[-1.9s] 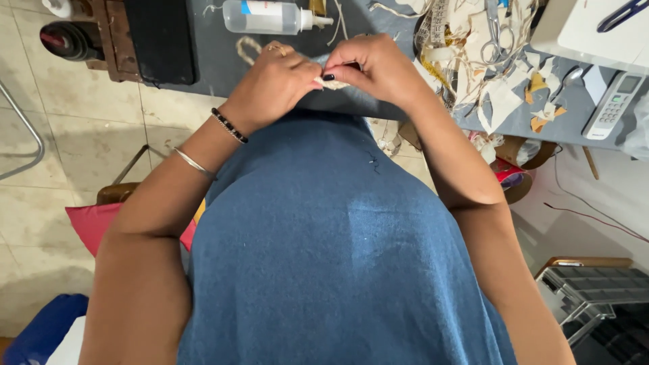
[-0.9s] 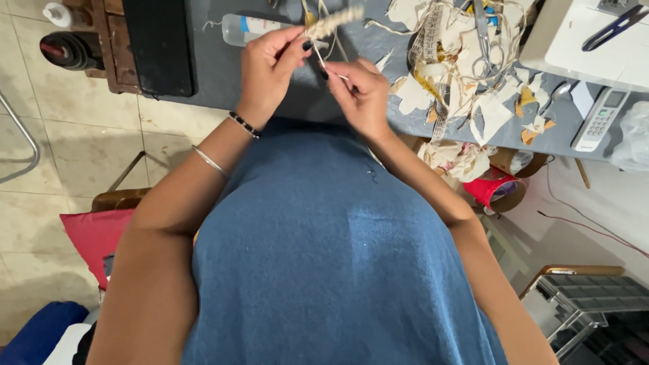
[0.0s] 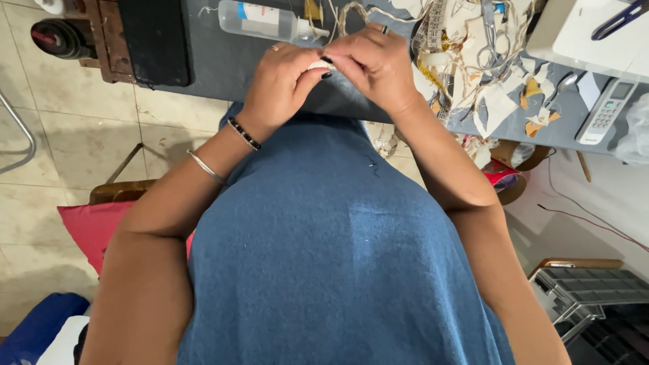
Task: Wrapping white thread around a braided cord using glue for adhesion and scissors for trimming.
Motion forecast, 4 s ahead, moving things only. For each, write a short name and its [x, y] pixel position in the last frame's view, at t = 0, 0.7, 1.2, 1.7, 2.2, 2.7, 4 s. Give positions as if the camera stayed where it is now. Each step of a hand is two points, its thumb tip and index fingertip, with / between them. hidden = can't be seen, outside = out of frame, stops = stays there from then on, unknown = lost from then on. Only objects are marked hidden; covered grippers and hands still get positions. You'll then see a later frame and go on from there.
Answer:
beige braided cord: [322, 65] [321, 6] [328, 34] [328, 66] [318, 3] [324, 27] outside
white thread: [321, 64] [326, 34] [322, 40] [326, 62] [317, 31] [326, 40] [327, 18]
left hand: [327, 69]/[322, 62] [311, 19]/[307, 11] [311, 43]/[322, 33] [320, 66]/[320, 62] [303, 18]/[309, 13] [310, 37]/[318, 23] [305, 12]/outside
right hand: [329, 52]/[328, 49] [332, 48]/[333, 44] [331, 54]/[331, 48] [329, 51]/[328, 51] [329, 30]/[325, 35] [330, 53]/[328, 49] [335, 35]/[328, 22]

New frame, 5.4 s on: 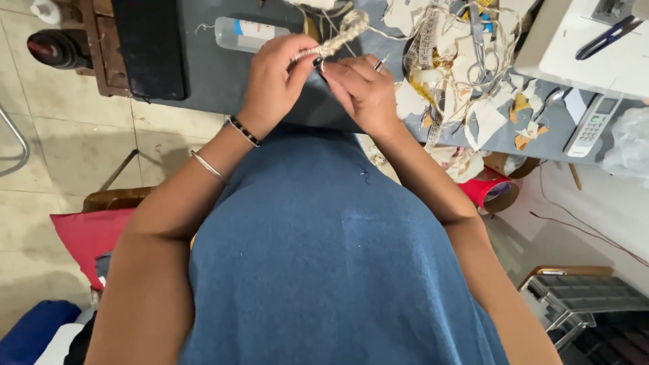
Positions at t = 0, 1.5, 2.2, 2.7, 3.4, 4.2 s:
beige braided cord: [322, 49] [314, 80] [313, 62] [304, 61] [291, 72] [293, 67]
white thread: [320, 63] [318, 79] [316, 64] [330, 70] [292, 73] [294, 67]
silver scissors: [476, 43] [476, 43] [476, 43] [476, 43] [488, 53] [370, 121]
left hand: [312, 54]/[315, 48] [323, 81]/[315, 67] [324, 79]/[324, 73] [304, 74]/[312, 72] [298, 86]/[305, 86] [300, 81]/[308, 80]
right hand: [327, 75]/[326, 68] [330, 76]/[333, 75] [331, 76]/[332, 73] [345, 68]/[343, 62] [485, 67]/[503, 40] [378, 172]/[373, 159]

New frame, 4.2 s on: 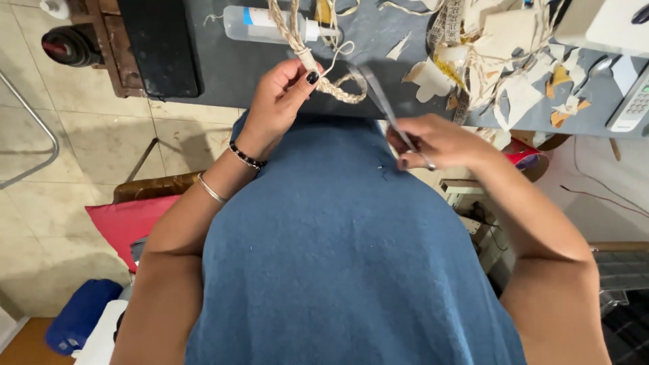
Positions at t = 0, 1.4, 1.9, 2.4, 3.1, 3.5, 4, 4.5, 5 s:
beige braided cord: [306, 59] [322, 69] [327, 72] [330, 77] [334, 78] [331, 82] [349, 86] [352, 82] [384, 121]
white thread: [307, 59] [322, 69] [327, 73] [331, 79] [334, 79] [331, 83] [350, 89] [347, 97] [367, 114]
silver scissors: [390, 117] [359, 110] [361, 104] [365, 108] [374, 105] [429, 33] [427, 43] stops
left hand: [314, 74]/[323, 71] [325, 82]/[338, 76] [330, 87]/[333, 95] [336, 94]/[330, 106] [336, 95]/[327, 107] [333, 98]/[333, 108] [342, 101]/[332, 105] [335, 97]/[331, 95] [340, 91]/[345, 100]
right hand: [398, 164]/[393, 149] [357, 161]/[373, 145] [362, 158]/[370, 143] [374, 163]/[371, 144] [365, 155]/[380, 143] [446, 80]/[459, 24] [361, 93]/[361, 87] [351, 115]/[352, 108] [377, 105]/[368, 104]

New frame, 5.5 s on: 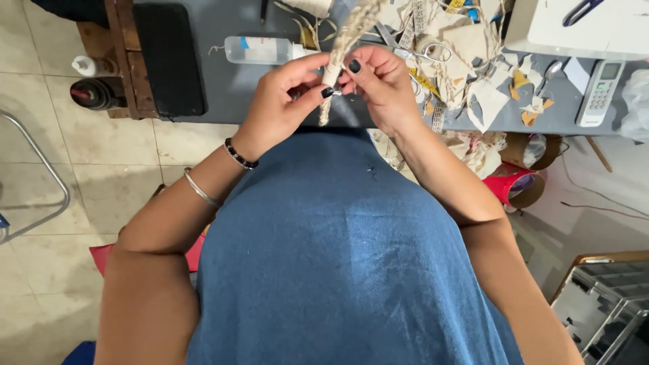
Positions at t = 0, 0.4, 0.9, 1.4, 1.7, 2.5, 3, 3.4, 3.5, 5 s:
beige braided cord: [333, 71] [321, 86] [248, 114] [243, 85] [264, 62] [324, 50] [329, 51] [312, 50] [314, 51] [292, 54]
white thread: [332, 74] [321, 88] [249, 115] [243, 86] [264, 63] [324, 51] [328, 53] [312, 51] [314, 52] [292, 57]
clear plastic glue bottle: [264, 51] [264, 51] [262, 51] [344, 5] outside [471, 6] [518, 32] [436, 30] [421, 24] [382, 50]
left hand: [325, 89]/[331, 58] [322, 105]/[320, 72] [257, 128]/[246, 97] [249, 102]/[246, 64] [268, 81]/[267, 42] [323, 71]/[339, 26] [325, 70]/[338, 42] [309, 70]/[316, 35] [310, 72]/[317, 37] [292, 77]/[292, 48]
right hand: [349, 65]/[344, 66] [332, 81]/[331, 82] [272, 76]/[268, 26] [346, 29]/outside [350, 17]/outside [480, 24]/outside [509, 49]/[562, 16] [425, 55]/[450, 8] [407, 51]/[434, 4] [360, 70]/[375, 36]

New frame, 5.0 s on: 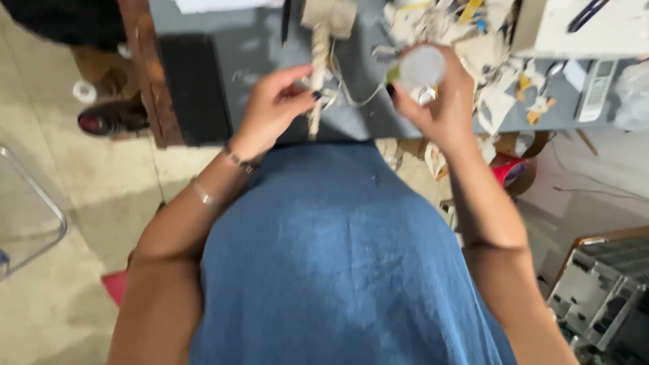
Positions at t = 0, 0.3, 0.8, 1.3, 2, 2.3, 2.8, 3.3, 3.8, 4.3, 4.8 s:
beige braided cord: [317, 73] [293, 59] [248, 82] [340, 91] [338, 99] [338, 100] [328, 97] [352, 89] [367, 91] stops
white thread: [317, 76] [293, 59] [248, 83] [339, 94] [338, 101] [337, 102] [327, 102] [351, 91] [366, 93] stops
clear plastic glue bottle: [418, 71] [339, 119] [382, 93] [480, 89] [429, 97] [453, 74] [466, 303] [490, 57] [456, 57] [471, 30] [478, 30]
left hand: [319, 95]/[317, 67] [296, 81]/[303, 46] [251, 101]/[255, 62] [332, 112]/[334, 81] [336, 118]/[336, 90] [333, 120]/[335, 92] [321, 120]/[325, 96] [346, 110]/[350, 81] [360, 111]/[365, 82] [356, 113]/[361, 83] [358, 116]/[363, 87]
right hand: [395, 89]/[409, 57] [356, 131]/[315, 83] [387, 108]/[381, 49] [471, 117]/[498, 48] [420, 112]/[436, 71] [484, 93]/[468, 50] [418, 298]/[422, 329] [525, 52]/[509, 16] [501, 106]/[469, 25] [570, 30]/[477, 13] [598, 28]/[488, 22]

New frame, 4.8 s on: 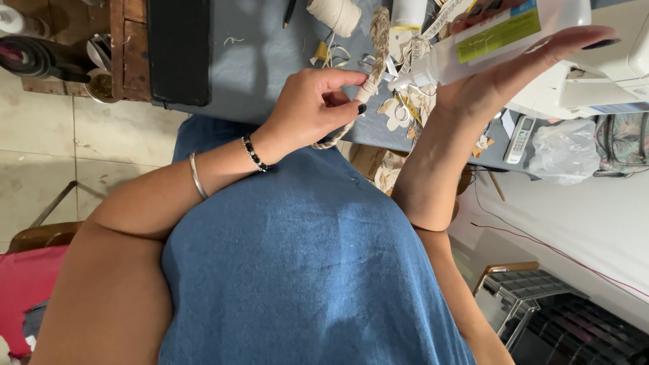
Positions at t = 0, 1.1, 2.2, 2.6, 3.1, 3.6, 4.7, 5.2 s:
clear plastic glue bottle: [497, 39] [504, 44] [496, 38] [494, 37] [493, 36] [490, 37] [486, 39] [474, 41]
right hand: [595, 49]/[502, 35] [590, 64]/[618, 38] [583, 74]/outside [578, 75]/outside [576, 73]/outside [573, 73]/outside [568, 74]/outside [532, 46]/[501, 5]

